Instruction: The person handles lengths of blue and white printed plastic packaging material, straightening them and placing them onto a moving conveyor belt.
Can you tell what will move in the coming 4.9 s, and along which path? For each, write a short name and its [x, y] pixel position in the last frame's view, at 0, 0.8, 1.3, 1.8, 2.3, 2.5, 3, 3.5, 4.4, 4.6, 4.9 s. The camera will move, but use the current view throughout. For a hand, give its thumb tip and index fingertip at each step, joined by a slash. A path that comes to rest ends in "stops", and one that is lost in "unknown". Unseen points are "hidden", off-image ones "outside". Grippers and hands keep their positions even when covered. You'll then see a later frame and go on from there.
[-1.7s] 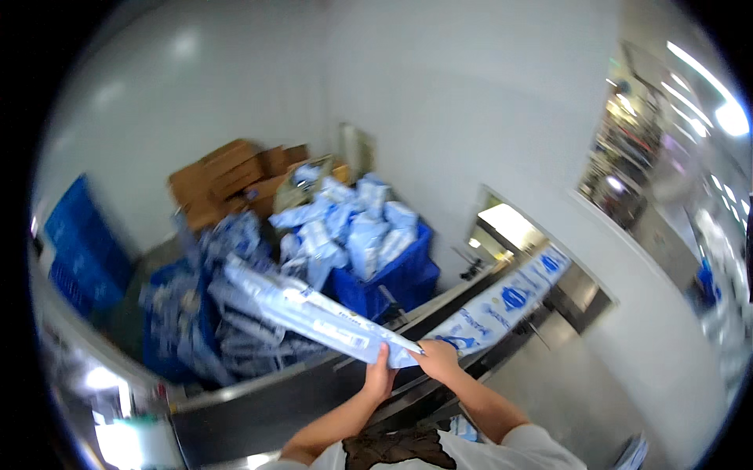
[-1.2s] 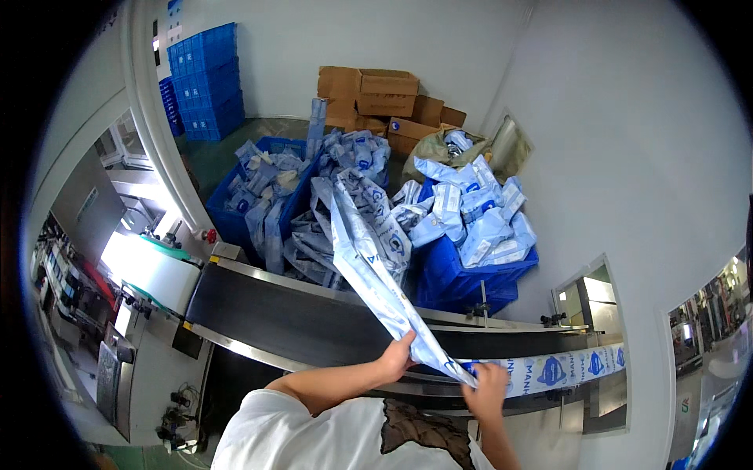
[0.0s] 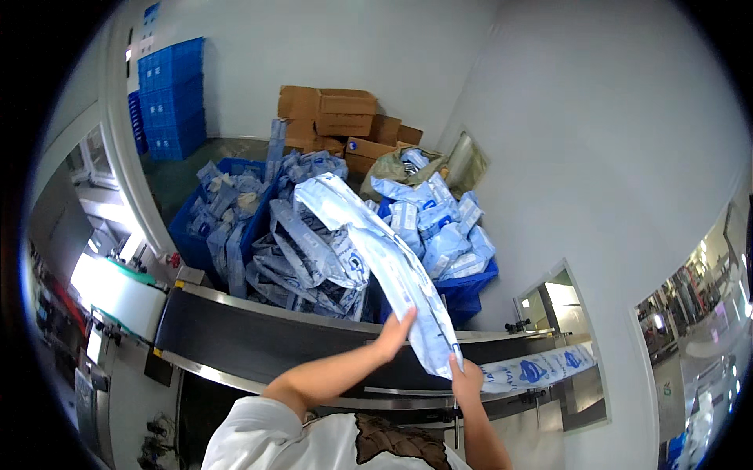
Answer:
long blue and white printed plastic packaging strip: [431, 335] [385, 369] [388, 344] [411, 318] [389, 313] [372, 331] [362, 349] [441, 309] [402, 348] stops
left hand: [410, 307]/[410, 306] [363, 336]/[367, 340] [347, 283]/[350, 283] [393, 303]/[388, 300] [390, 335]/[396, 332] [373, 339]/[382, 339] [353, 317]/[363, 323] [390, 222]/[383, 222] [366, 327]/[379, 327] [348, 313]/[364, 315] [327, 306]/[342, 294]
right hand: [451, 357]/[454, 368] [451, 387]/[453, 365] [453, 382]/[456, 377] [425, 355]/[427, 358] [400, 345]/[411, 338] [382, 373]/[397, 347] [473, 384]/[475, 366] [455, 356]/[457, 362] [374, 351]/[391, 334] [419, 376]/[426, 352] [481, 369]/[484, 358]

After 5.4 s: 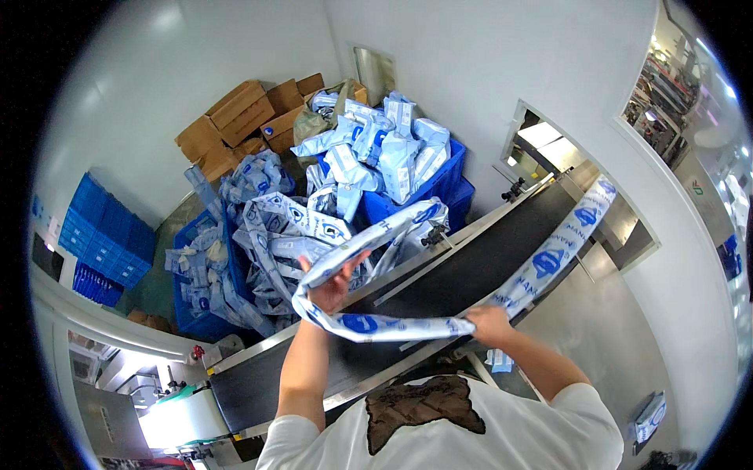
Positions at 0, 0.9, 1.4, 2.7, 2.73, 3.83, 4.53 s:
long blue and white printed plastic packaging strip: [394, 329] [343, 255] [314, 296] [371, 266] [372, 270] [416, 276] [387, 298]
left hand: [303, 251]/[349, 241] [264, 270]/[290, 261] [335, 312]/[343, 301] [377, 273]/[393, 266] [387, 278]/[401, 271] [307, 234]/[315, 234] [399, 299]/[405, 295]
right hand: [473, 327]/[472, 322] [354, 258]/[356, 270] [309, 316]/[319, 295] [416, 283]/[419, 276] [413, 285]/[418, 276] [461, 283]/[467, 279] [432, 325]/[429, 298]

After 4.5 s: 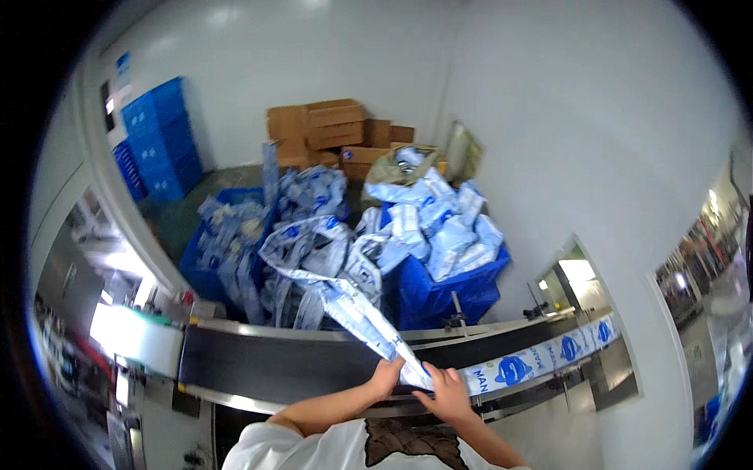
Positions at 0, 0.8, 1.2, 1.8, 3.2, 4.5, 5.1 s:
long blue and white printed plastic packaging strip: [394, 350] [466, 307] [436, 319] [398, 367] [417, 379] [429, 364] [443, 349]
left hand: [403, 356]/[408, 356] [412, 308]/[421, 303] [434, 347]/[443, 355] [370, 337]/[382, 343] [373, 341]/[377, 340] [400, 348]/[405, 344] [354, 291]/[353, 285]
right hand: [423, 390]/[432, 366] [484, 350]/[481, 349] [449, 359]/[455, 351] [510, 375]/[510, 357] [507, 377]/[511, 357] [426, 387]/[434, 372] [482, 373]/[485, 367]

